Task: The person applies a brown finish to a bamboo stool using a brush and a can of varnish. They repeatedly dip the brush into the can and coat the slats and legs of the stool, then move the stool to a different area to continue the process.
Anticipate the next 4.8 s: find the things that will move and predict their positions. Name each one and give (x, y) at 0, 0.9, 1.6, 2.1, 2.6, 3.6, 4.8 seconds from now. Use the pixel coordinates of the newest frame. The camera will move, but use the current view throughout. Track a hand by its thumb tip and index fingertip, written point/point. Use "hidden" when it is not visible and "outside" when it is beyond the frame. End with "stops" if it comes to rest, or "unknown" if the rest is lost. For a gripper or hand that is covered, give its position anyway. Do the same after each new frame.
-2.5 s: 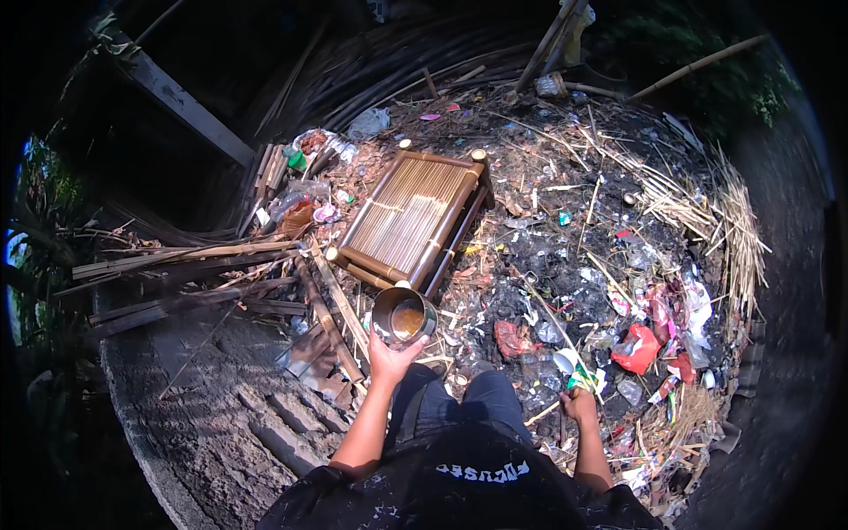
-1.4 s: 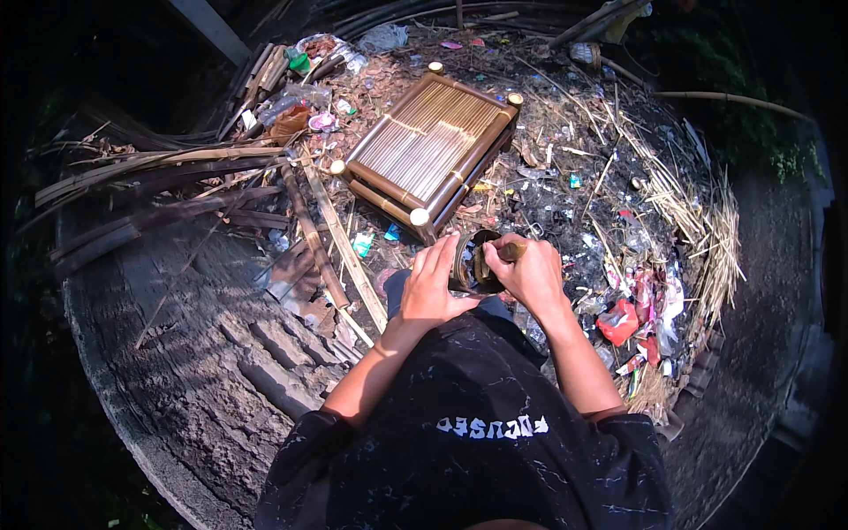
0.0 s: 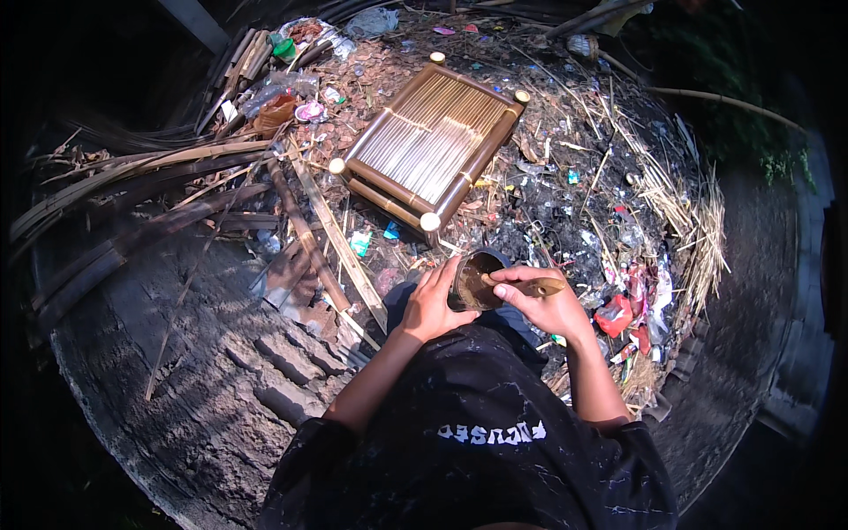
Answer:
green varnish can: (478, 281) (437, 182) (404, 186) (403, 186) (383, 201) (376, 218) (385, 211)
wooden-handled paintbrush: (517, 285) (515, 150) (485, 132) (505, 104) (495, 117) (445, 194) (407, 178)
left hand: (475, 313)/(456, 254) (456, 195)/(425, 177) (431, 192)/(404, 186) (429, 192)/(408, 186) (408, 203)/(384, 203) (403, 217)/(377, 217) (409, 208)/(388, 210)
right hand: (500, 284)/(502, 272) (527, 141)/(519, 144) (490, 131)/(490, 129) (502, 103)/(504, 102) (493, 115)/(494, 113) (442, 197)/(443, 196) (407, 182)/(407, 179)

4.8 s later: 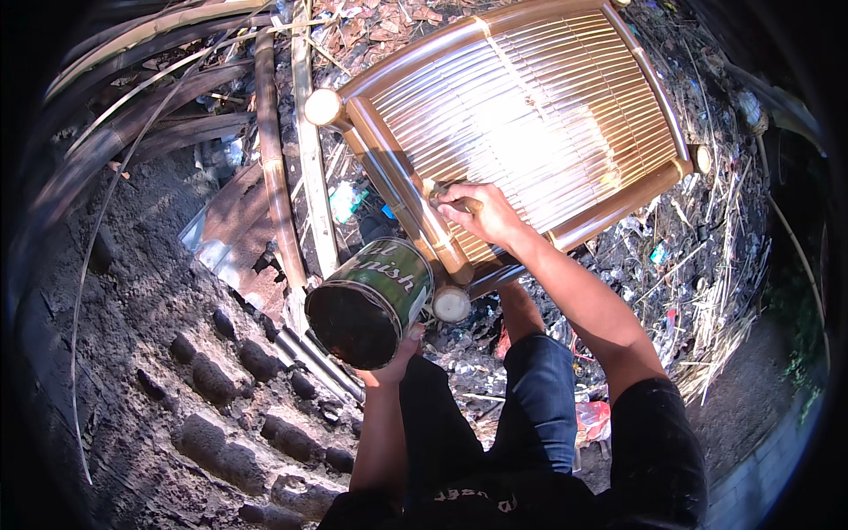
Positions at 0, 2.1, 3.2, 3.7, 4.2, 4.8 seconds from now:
green varnish can: (370, 303) (428, 266) (431, 268) (374, 290) (328, 299) (313, 299)
wooden-handled paintbrush: (450, 199) (685, 153) (644, 50) (493, 37) (488, 137) (621, 108)
left hand: (419, 326)/(377, 295) (464, 294)/(411, 259) (475, 299)/(432, 265) (424, 309)/(387, 280) (372, 323)/(341, 295) (353, 327)/(319, 305)
right hand: (446, 208)/(448, 197) (672, 157)/(671, 152) (629, 45)/(629, 44) (485, 31)/(488, 32) (490, 132)/(491, 128) (608, 100)/(610, 98)

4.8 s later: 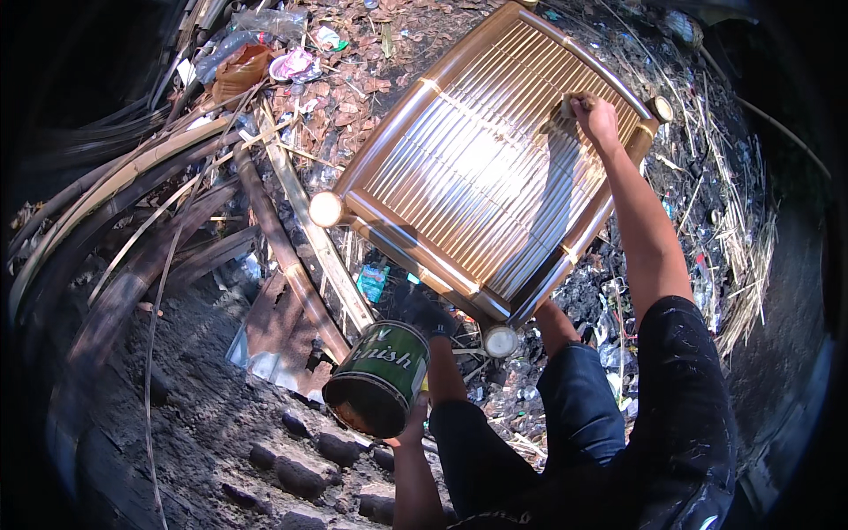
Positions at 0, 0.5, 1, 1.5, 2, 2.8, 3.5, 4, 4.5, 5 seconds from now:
green varnish can: (376, 379) (395, 365) (437, 363) (552, 369) (614, 504) (738, 493) hidden hidden (788, 137) (771, 193)
wooden-handled paintbrush: (574, 106) (633, 154) (606, 194) (608, 290) (620, 405) (599, 444) (647, 405) (738, 313) (779, 182) (728, 76)
left hand: (420, 391)/(383, 382) (437, 379)/(399, 360) (479, 383)/(420, 359) (576, 398)/(528, 366) (617, 499)/(596, 494) (714, 499)/(743, 478) unknown
right hand: (560, 105)/(561, 101) (616, 158)/(617, 153) (604, 196)/(602, 192) (607, 294)/(599, 286) (625, 398)/(620, 401) (607, 439)/(599, 437) (660, 402)/(651, 406) (741, 316)/(738, 308) (781, 185)/(777, 177) (730, 73)/(723, 71)

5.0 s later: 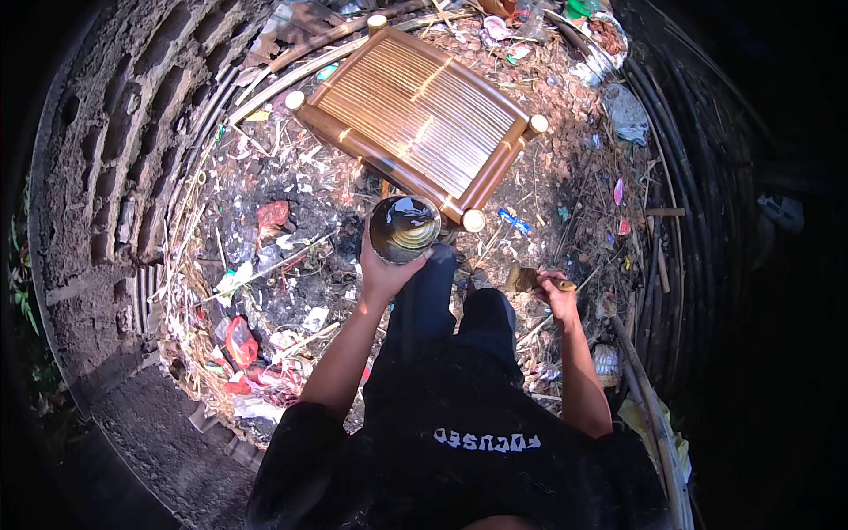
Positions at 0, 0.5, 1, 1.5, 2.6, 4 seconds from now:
green varnish can: (404, 228) (409, 293) (387, 296) (390, 294) (387, 250) (402, 234)
wooden-handled paintbrush: (537, 281) (482, 261) hidden hidden (487, 168) (493, 168)
left hand: (425, 254)/(382, 213) (432, 302)/(381, 290) (415, 301)/(399, 291) (419, 297)/(405, 293) (402, 261)/(390, 251) (410, 244)/(387, 224)
right hand: (540, 279)/(539, 275) (484, 259)/(486, 253) (503, 206)/(496, 206) (472, 281)/(474, 279) (484, 187)/(489, 182) (499, 165)/(502, 163)

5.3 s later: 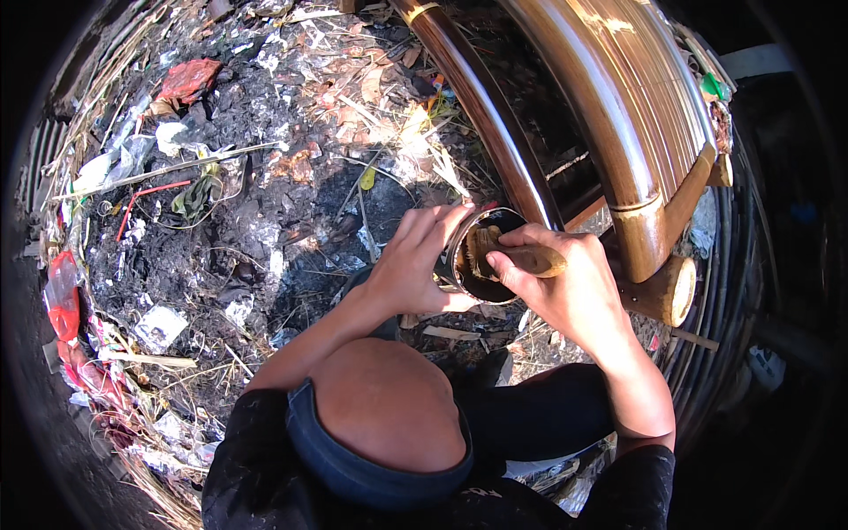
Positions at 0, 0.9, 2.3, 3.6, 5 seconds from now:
green varnish can: (488, 254) (486, 248) (417, 188) (351, 228) (350, 243)
wooden-handled paintbrush: (511, 257) (528, 281) (736, 333) (629, 193) (610, 188)
left hand: (468, 296)/(468, 203) (473, 288)/(462, 202) (439, 243)/(409, 179) (379, 274)/(363, 234) (385, 297)/(371, 254)
right hand: (502, 262)/(515, 246) (519, 283)/(524, 258) (758, 347)/(756, 338) (643, 215)/(638, 216) (632, 194)/(630, 195)

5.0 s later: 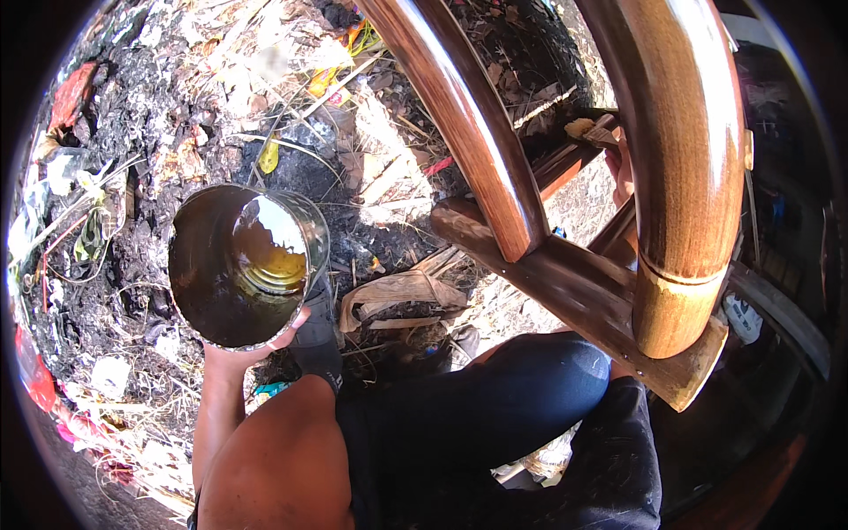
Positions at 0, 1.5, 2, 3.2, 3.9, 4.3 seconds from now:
green varnish can: (248, 265) (247, 231) (267, 218) (307, 221) (348, 231) (360, 233)
wooden-handled paintbrush: (598, 135) (595, 168) (623, 143) (600, 281) (517, 275) (518, 287)
left hand: (304, 325)/(277, 272) (278, 283)/(215, 220) (289, 280)/(218, 215) (329, 275)/(276, 206) (369, 285)/(320, 225) (391, 289)/(343, 226)
right hand: (626, 145)/(623, 145) (593, 171)/(597, 163) (617, 151)/(618, 137) (601, 298)/(597, 289) (539, 276)/(532, 269) (539, 288)/(535, 280)

